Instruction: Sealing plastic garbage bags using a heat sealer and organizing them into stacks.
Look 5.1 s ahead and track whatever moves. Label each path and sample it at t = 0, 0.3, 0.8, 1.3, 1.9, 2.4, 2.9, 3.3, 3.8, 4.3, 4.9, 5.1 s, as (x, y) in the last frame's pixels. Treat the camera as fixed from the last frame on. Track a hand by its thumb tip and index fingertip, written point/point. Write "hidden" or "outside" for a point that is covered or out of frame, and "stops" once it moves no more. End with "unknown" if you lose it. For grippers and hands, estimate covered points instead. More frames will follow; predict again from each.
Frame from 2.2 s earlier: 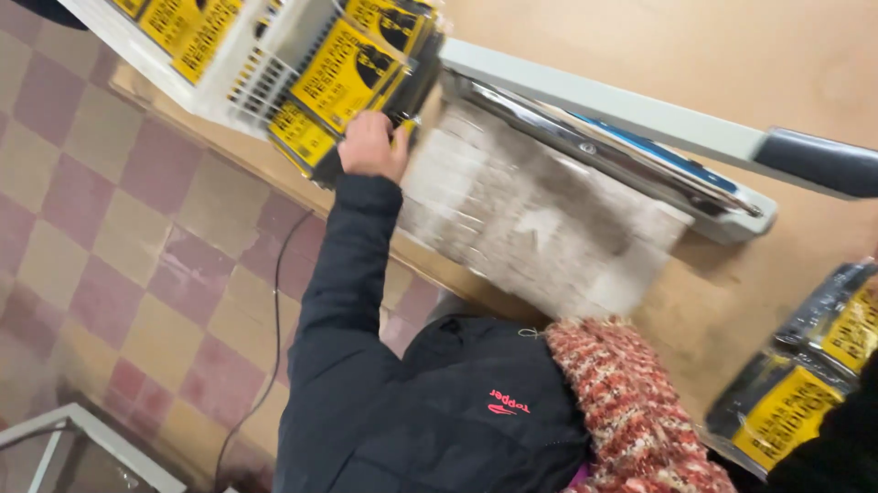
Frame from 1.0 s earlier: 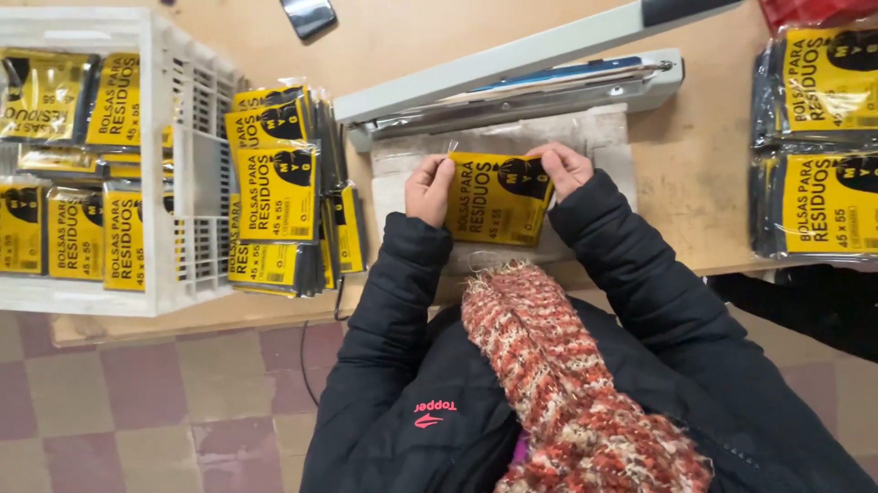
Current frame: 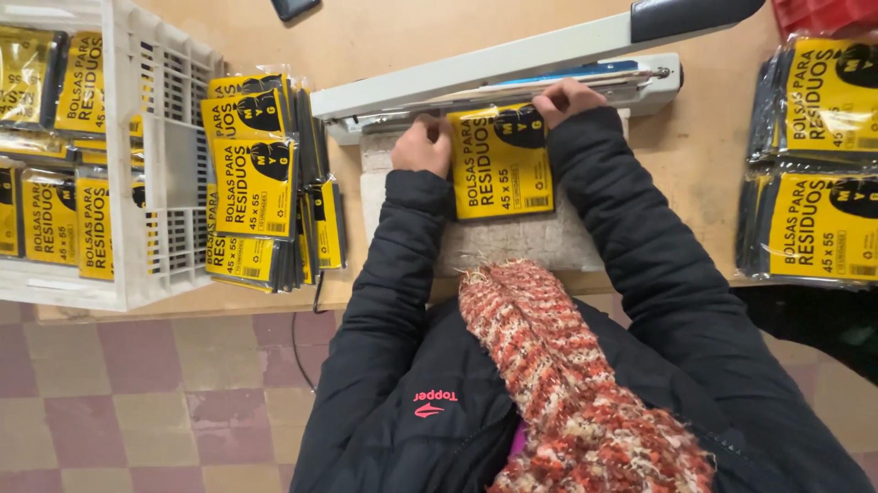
grey heat sealer arm with black handle: (528, 60) (528, 60) (528, 60) (535, 41) (517, 82) (525, 85) (565, 62) (591, 65) (611, 101) (760, 84) stops
yellow garbage bag pack: (501, 162) (491, 148) (487, 150) (487, 147) (487, 147) (533, 142) (556, 139) (550, 144) (528, 159) (511, 166) (515, 197) (514, 196)
left hand: (445, 120)/(439, 123) (439, 116)/(427, 119) (434, 118)/(428, 117) (458, 176)/(438, 190) (506, 214)/(484, 212) (517, 221)/(514, 192) (521, 217)/(519, 191) (511, 214)/(519, 193) (498, 219)/(511, 198) (495, 220)/(506, 210) (453, 166)/(449, 160) (460, 160)/(452, 157)
right hand: (538, 98)/(547, 98) (531, 147)/(555, 116) (510, 176)/(533, 137) (509, 8)/outside (510, 64)/(538, 48) (515, 84)/(541, 64) (520, 82)/(546, 63) (506, 79)/(535, 65) (510, 57)/(522, 46) (506, 139)/(530, 116) (527, 172)/(532, 162) (531, 169)/(535, 160)

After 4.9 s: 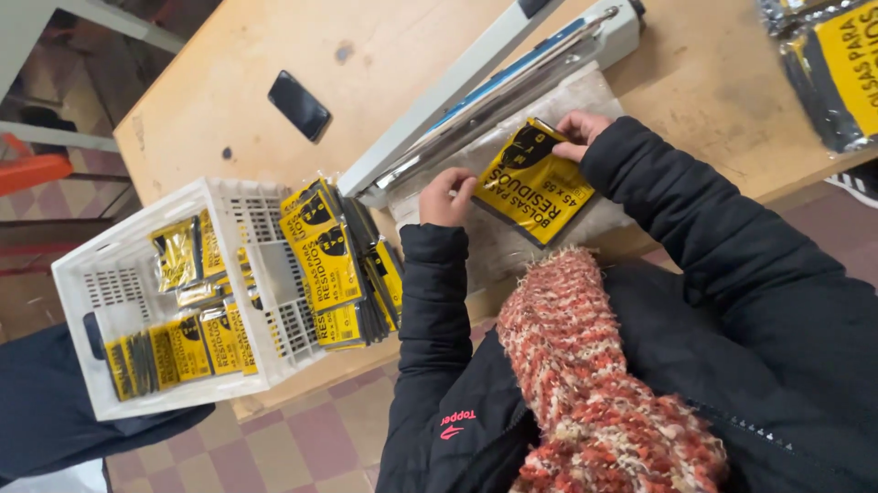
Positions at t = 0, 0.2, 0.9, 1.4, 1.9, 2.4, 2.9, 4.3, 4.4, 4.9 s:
grey heat sealer arm with black handle: (460, 78) (460, 78) (460, 78) (460, 78) (382, 61) (424, 102) (404, 100) (337, 115) stops
yellow garbage bag pack: (535, 181) (535, 180) (491, 160) (481, 151) (485, 147) (485, 157) (498, 146) (475, 135) (481, 133) (690, 67)
yellow garbage bag pack: (327, 267) (327, 267) (327, 267) (327, 267) (327, 267) (327, 267) (299, 259) (311, 260) (312, 257) (368, 236)
left hand: (473, 179)/(470, 174) (475, 171)/(470, 171) (434, 158)/(431, 155) (425, 151)/(422, 156) (424, 145)/(421, 148) (437, 176)/(429, 182) (343, 218)/(325, 222) (305, 255)/(297, 251) (310, 255)/(305, 253) (365, 235)/(360, 232)
right hand: (554, 150)/(556, 140) (557, 146)/(558, 136) (505, 112)/(514, 100) (486, 74)/(500, 78) (428, 62)/(447, 45) (451, 94)/(476, 69) (465, 81)/(490, 54) (504, 91)/(524, 63) (510, 101)/(530, 73) (728, 29)/outside

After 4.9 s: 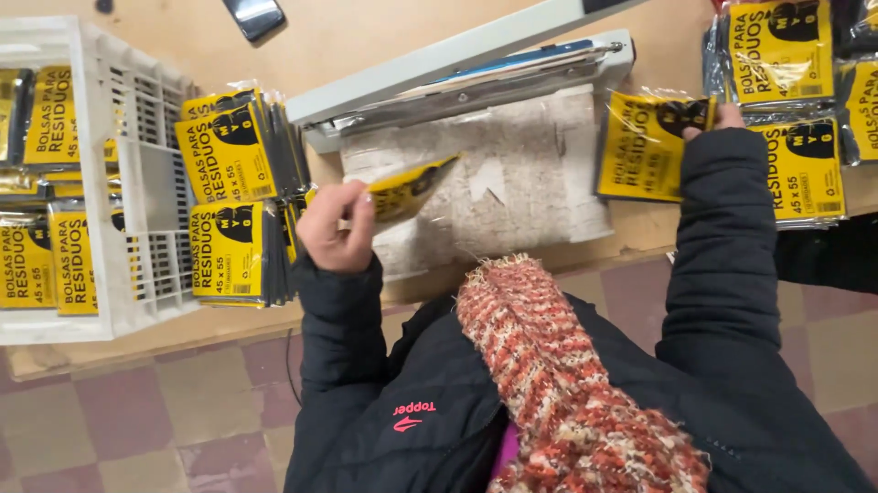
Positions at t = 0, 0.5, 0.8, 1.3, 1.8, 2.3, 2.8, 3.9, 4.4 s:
grey heat sealer arm with black handle: (487, 41) (487, 41) (487, 41) (487, 41) (450, 62) (441, 74) (453, 66) (462, 70) (489, 57)
yellow garbage bag pack: (656, 147) (626, 144) (626, 144) (626, 144) (626, 144) (626, 144) (626, 144) (626, 144) hidden
yellow garbage bag pack: (391, 196) (475, 188) (465, 171) (455, 152) (462, 146) (470, 151) (639, 162) stops
yellow garbage bag pack: (226, 153) (226, 153) (226, 153) (226, 153) (226, 153) (226, 153) (216, 142) (408, 191) (421, 195)
left hand: (361, 192)/(358, 187) (414, 172)/(419, 168) (407, 144)/(402, 140) (397, 125)/(384, 130) (396, 120)/(384, 125) (394, 121)/(383, 128) (275, 157)/(232, 145) (434, 204)/(409, 179) (416, 193)/(368, 155)
right hand: (680, 129)/(696, 101) (542, 166)/(533, 114) (484, 109)/(489, 107) (483, 81)/(494, 76) (439, 48)/(473, 36) (454, 67)/(485, 56) (463, 69)/(492, 54) (471, 55)/(498, 47) (535, 76)/(538, 75)

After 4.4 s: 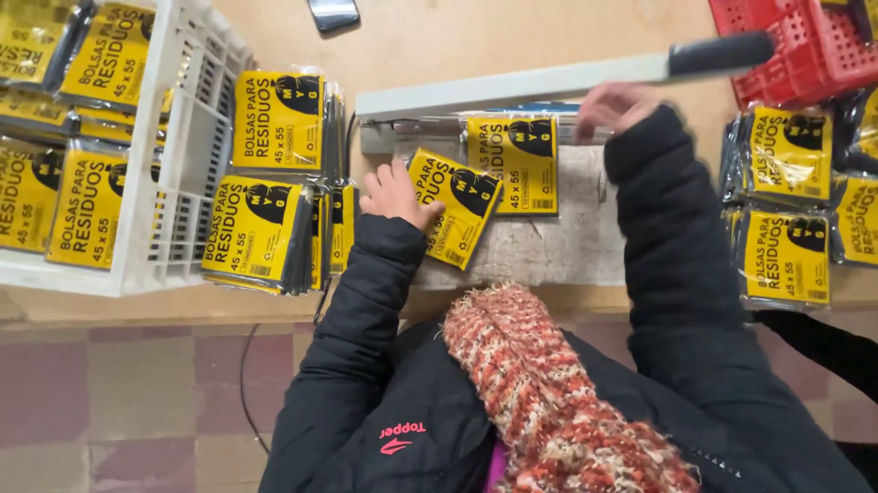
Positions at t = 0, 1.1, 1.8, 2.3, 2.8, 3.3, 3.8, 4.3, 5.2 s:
grey heat sealer arm with black handle: (562, 81) (562, 81) (562, 81) (568, 89) (522, 116) (519, 105) (555, 103) (558, 111) (561, 52)
yellow garbage bag pack: (446, 208) (478, 229) (485, 180) (480, 176) (497, 189) (501, 170) (493, 175) (476, 185) (502, 179)
left hand: (438, 206)/(398, 161) (431, 204)/(434, 199) (431, 148)/(414, 146) (428, 140)/(413, 148) (448, 157)/(434, 146) (472, 222)/(488, 202) (457, 183)/(423, 151) (449, 169)/(418, 156) (444, 170)/(434, 155)
right hand: (572, 114)/(572, 114) (549, 224)/(550, 189) (521, 120)/(525, 125) (496, 75)/(527, 62) (485, 104)/(509, 97) (482, 97)/(505, 89) (495, 98)/(516, 86) (492, 106)/(514, 89) (517, 161)/(527, 139)

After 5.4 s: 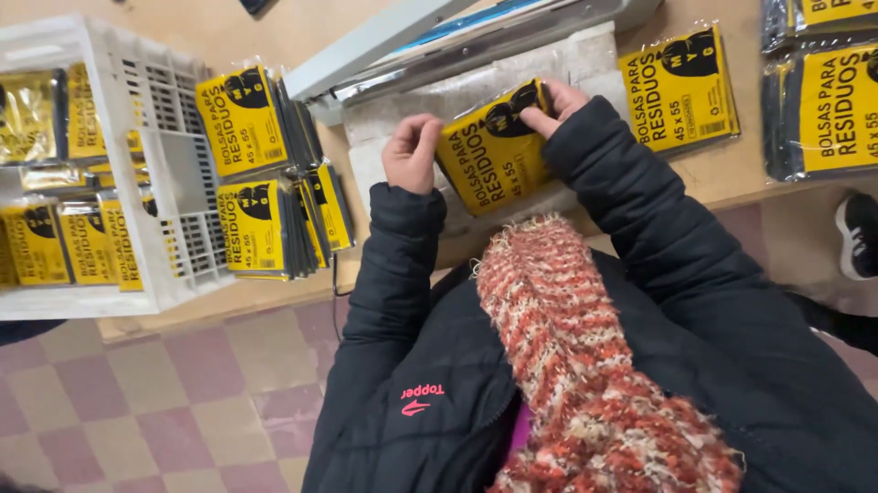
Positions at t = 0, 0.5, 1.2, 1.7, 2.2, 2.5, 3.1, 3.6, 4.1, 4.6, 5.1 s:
grey heat sealer arm with black handle: (418, 14) (418, 14) (418, 14) (418, 14) (418, 14) (418, 14) (418, 14) (482, 28) (471, 1) (481, 1) (485, 2)
yellow garbage bag pack: (499, 148) (613, 120) (685, 68) (705, 80) stops
yellow garbage bag pack: (241, 120) (241, 120) (236, 137) (461, 162) (490, 151) (479, 123) (474, 117) (477, 120) (469, 101) (471, 100) (478, 81)
left hand: (433, 129)/(432, 121) (421, 148)/(418, 149) (283, 145)/(263, 141) (467, 211)/(466, 182) (427, 125)/(433, 122) (413, 102)/(407, 98) (415, 90)/(403, 102) (407, 95)/(399, 109) (420, 111)/(404, 133) (431, 112)/(426, 118) (472, 136)/(436, 100)
right hand: (521, 116)/(514, 102) (654, 91)/(659, 73) (664, 62)/(670, 53) (469, 151)/(462, 130) (534, 93)/(524, 96) (506, 50)/(515, 46) (474, 29)/(485, 25) (461, 24)/(495, 6) outside outside outside

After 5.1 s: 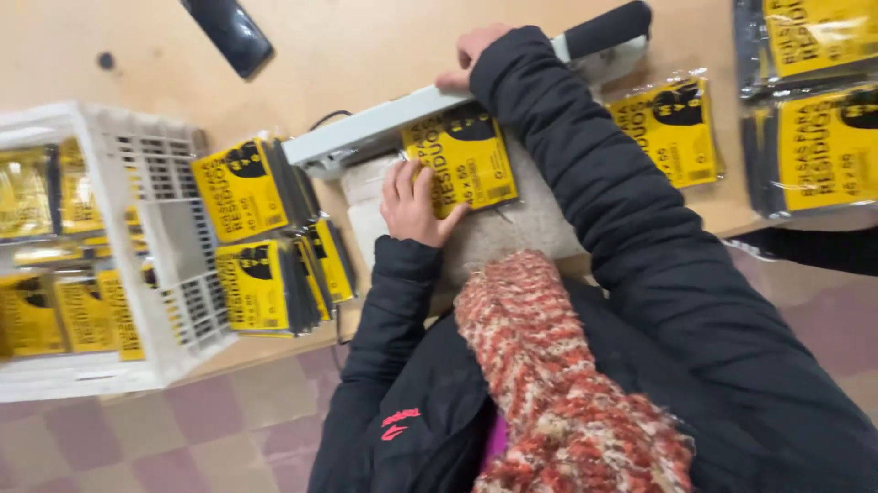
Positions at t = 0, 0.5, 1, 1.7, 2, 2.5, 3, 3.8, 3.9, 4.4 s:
grey heat sealer arm with black handle: (464, 92) (464, 80) (413, 90) stops
yellow garbage bag pack: (460, 162) (452, 166) (465, 190) (552, 205) (659, 140) (628, 147) stops
yellow garbage bag pack: (240, 190) (240, 190) (240, 190) (240, 190) (240, 190) (238, 198) (223, 205) (438, 232) (441, 221) (436, 196)
left hand: (457, 201)/(424, 171) (481, 214)/(454, 162) (462, 194)/(443, 161) (467, 193)/(464, 187) (432, 197)/(428, 192) (283, 200)/(254, 189) (261, 226)/(237, 196) (366, 204)/(374, 201) (376, 190)/(381, 185) (383, 168)/(373, 174)
right hand: (437, 84)/(465, 66) (491, 43)/(492, 33) (509, 165)/(516, 139) (592, 177)/(599, 164) (697, 121)/(722, 96) (629, 136)/(648, 117) (484, 228)/(475, 197) (470, 182)/(464, 180) (477, 166)/(475, 166) (466, 128)/(475, 119)

